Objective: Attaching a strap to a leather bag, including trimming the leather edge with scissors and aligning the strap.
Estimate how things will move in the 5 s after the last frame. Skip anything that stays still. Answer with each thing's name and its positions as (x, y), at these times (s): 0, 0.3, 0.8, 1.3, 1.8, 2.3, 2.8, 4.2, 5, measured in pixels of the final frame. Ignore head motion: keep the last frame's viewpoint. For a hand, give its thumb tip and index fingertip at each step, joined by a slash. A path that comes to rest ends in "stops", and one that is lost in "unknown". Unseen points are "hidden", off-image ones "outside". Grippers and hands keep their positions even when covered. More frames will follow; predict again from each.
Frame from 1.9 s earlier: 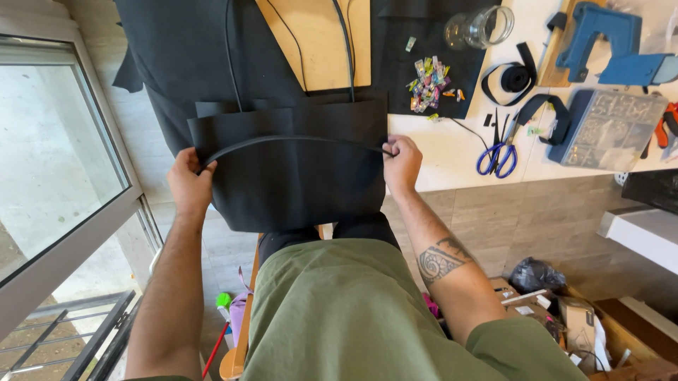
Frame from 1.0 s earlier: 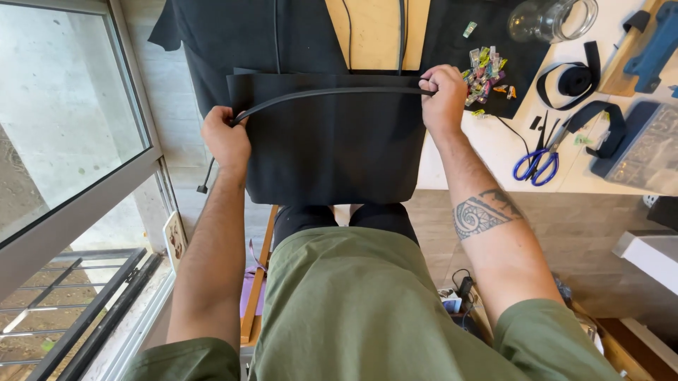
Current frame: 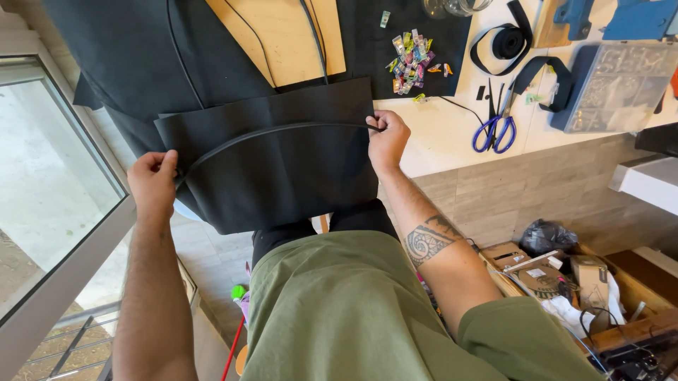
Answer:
black leather strap: (270, 129) (268, 126) (256, 129) (263, 129) (265, 127) (266, 130) (264, 132) (260, 133) (265, 147)
left hand: (172, 150)/(174, 157) (176, 150)/(175, 157) (169, 134)/(164, 135) (174, 133)/(167, 134) (168, 133)/(164, 134) (169, 133)/(165, 135) (169, 133)/(165, 136) (172, 133)/(156, 139) (189, 211)/(179, 215)
right hand: (368, 117)/(377, 131) (365, 117)/(376, 128) (366, 116)/(378, 128) (366, 117)/(378, 129) (366, 124)/(371, 129) (372, 117)/(380, 128) (369, 114)/(377, 124) (373, 116)/(385, 129) (383, 152)/(391, 153)

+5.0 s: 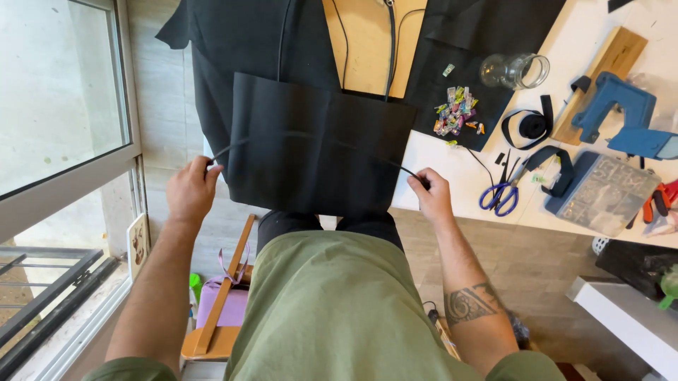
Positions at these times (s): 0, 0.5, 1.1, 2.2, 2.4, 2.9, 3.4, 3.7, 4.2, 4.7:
black leather strap: (312, 135) (337, 171) (405, 74) (396, 73) (395, 74) (398, 79) (397, 80) (398, 79) (399, 72) (394, 45)
left hand: (222, 166)/(210, 167) (208, 235)/(198, 246) (277, 106)/(277, 117) (275, 109)/(270, 104) (275, 108)/(267, 108) (274, 108)/(273, 102) (279, 130)/(277, 127) (277, 140)/(277, 136) (281, 154)/(278, 139) (288, 161)/(278, 139)
right hand: (409, 177)/(415, 181) (435, 212)/(433, 221) (395, 110)/(390, 123) (382, 122)/(388, 115) (382, 124)/(388, 114) (378, 129)/(387, 118) (370, 144)/(386, 128) (366, 153)/(370, 144) (364, 153)/(370, 140) (358, 158)/(369, 140)

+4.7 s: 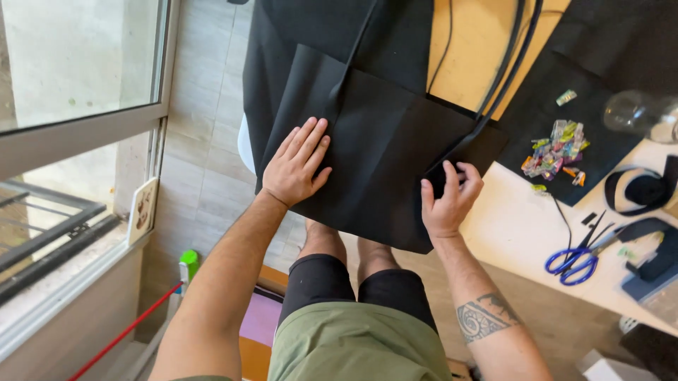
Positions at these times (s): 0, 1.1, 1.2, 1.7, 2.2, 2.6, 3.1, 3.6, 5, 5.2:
black leather bag: (373, 153) (373, 153) (373, 153) (373, 153) (373, 153) (361, 155) (351, 152) (342, 151) (344, 142) (344, 142)
black leather strap: (524, 44) outside outside outside outside outside outside outside (342, 16) (340, 31)
left hand: (336, 165)/(331, 135) (320, 164)/(315, 129) (321, 163)/(317, 128) (320, 156)/(316, 126) (290, 143)/(268, 126) (284, 131)/(265, 116) (293, 149)/(296, 142) (286, 161)/(295, 155) (311, 157)/(310, 137) (311, 158)/(310, 137)
right hand: (424, 181)/(444, 161) (321, 116)/(323, 87) (323, 115)/(324, 86) (317, 120)/(324, 86) (313, 128)/(325, 87) (313, 127)/(324, 85) (335, 131)/(352, 96) (329, 125)/(349, 93) (315, 124)/(325, 107) (313, 127)/(324, 108)

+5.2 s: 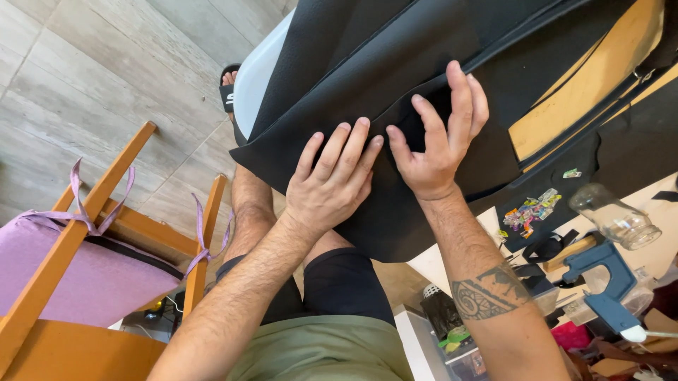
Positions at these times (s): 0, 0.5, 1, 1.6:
black leather strap: (535, 23) (520, 41) outside outside
left hand: (368, 164)/(381, 135) (372, 167)/(383, 137) (374, 174)/(385, 140) (374, 166)/(371, 116)
right hand: (393, 124)/(414, 102) (391, 131)/(412, 104) (391, 143)/(393, 118) (396, 139)/(389, 129)

